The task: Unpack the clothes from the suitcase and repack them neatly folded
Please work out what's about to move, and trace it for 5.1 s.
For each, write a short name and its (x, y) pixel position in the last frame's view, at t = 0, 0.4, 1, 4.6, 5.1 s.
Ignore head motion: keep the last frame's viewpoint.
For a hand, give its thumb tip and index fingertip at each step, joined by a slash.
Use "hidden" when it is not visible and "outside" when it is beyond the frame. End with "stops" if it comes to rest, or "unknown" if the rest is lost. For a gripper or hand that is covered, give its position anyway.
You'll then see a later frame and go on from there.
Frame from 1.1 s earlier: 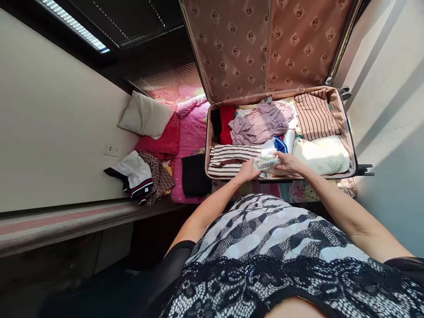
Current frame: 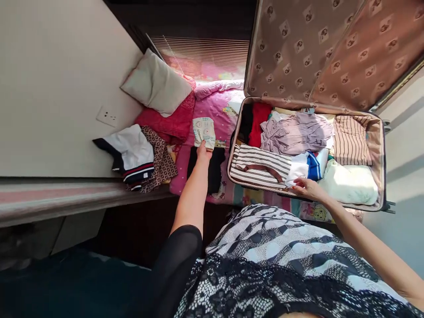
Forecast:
small pale patterned cloth: (204, 133) (217, 134) (222, 135) hidden hidden
lilac garment: (295, 134) (295, 134) (295, 134) (210, 126) (211, 129)
left hand: (205, 141)/(204, 138) (216, 148)/(213, 145) (254, 161)/(253, 156) (222, 122)/(219, 116) (253, 135)/(250, 125)
right hand: (293, 186)/(293, 185) (298, 177)/(296, 177) (271, 166)/(275, 159) (301, 147)/(307, 149) (301, 138)/(307, 140)

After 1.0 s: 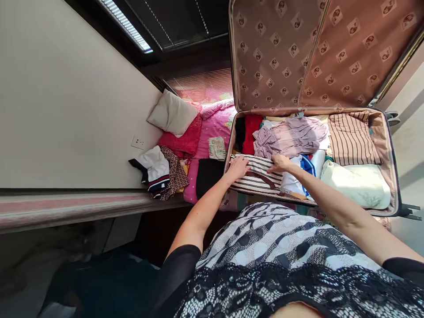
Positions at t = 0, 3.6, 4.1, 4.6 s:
lilac garment: (290, 137) (210, 141) stops
left hand: (248, 168)/(248, 164) (217, 136)/(214, 132) (249, 144)/(245, 135) (252, 144)/(248, 134)
right hand: (267, 171)/(271, 164) (293, 150)/(300, 152) (293, 141)/(301, 143) (286, 145)/(292, 145)

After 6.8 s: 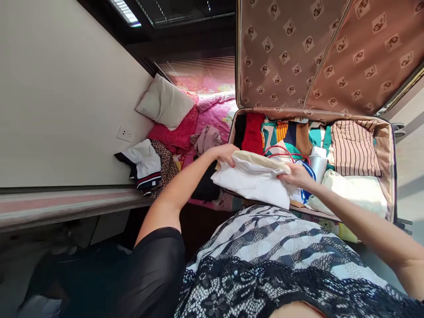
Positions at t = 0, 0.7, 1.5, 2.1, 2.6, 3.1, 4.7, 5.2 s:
stack of white and cream clothes: hidden (253, 183) (252, 184) (275, 183) (285, 185) (284, 187) (286, 203) (205, 198)
brown and white striped top: hidden hidden (258, 179) hidden hidden hidden (263, 186) (208, 187)
white shirt with blue trim: (305, 181) (305, 181) (305, 181) (305, 181) hidden hidden (293, 174) (203, 176)

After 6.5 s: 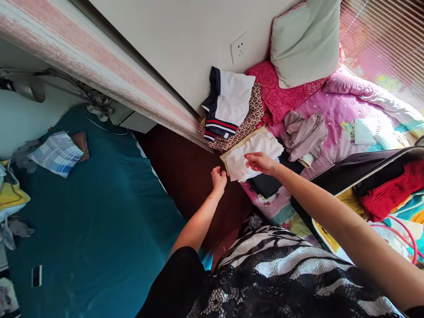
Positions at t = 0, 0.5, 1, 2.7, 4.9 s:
left hand: (224, 171)/(222, 163) (248, 172)/(245, 164) (222, 170)/(219, 165) (368, 288)/(371, 287) outside
right hand: (243, 156)/(244, 158) (266, 164)/(267, 163) (280, 177)/(279, 175) outside outside

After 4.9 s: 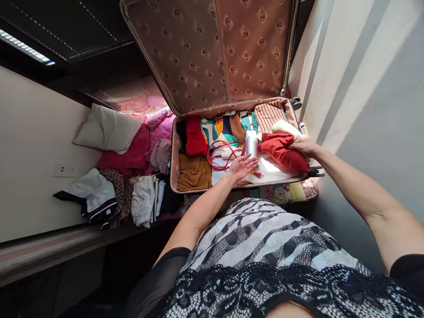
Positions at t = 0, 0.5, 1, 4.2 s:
bundle of cream and red clothes: (285, 146) (319, 87) (275, 118) (111, 204)
left hand: (248, 156)/(251, 155) (248, 149)/(251, 148) (259, 152)/(261, 151) (128, 202)/(119, 199)
right hand: (287, 147)/(284, 144) (307, 103)/(316, 96) (257, 142)/(266, 120) (163, 189)/(148, 189)

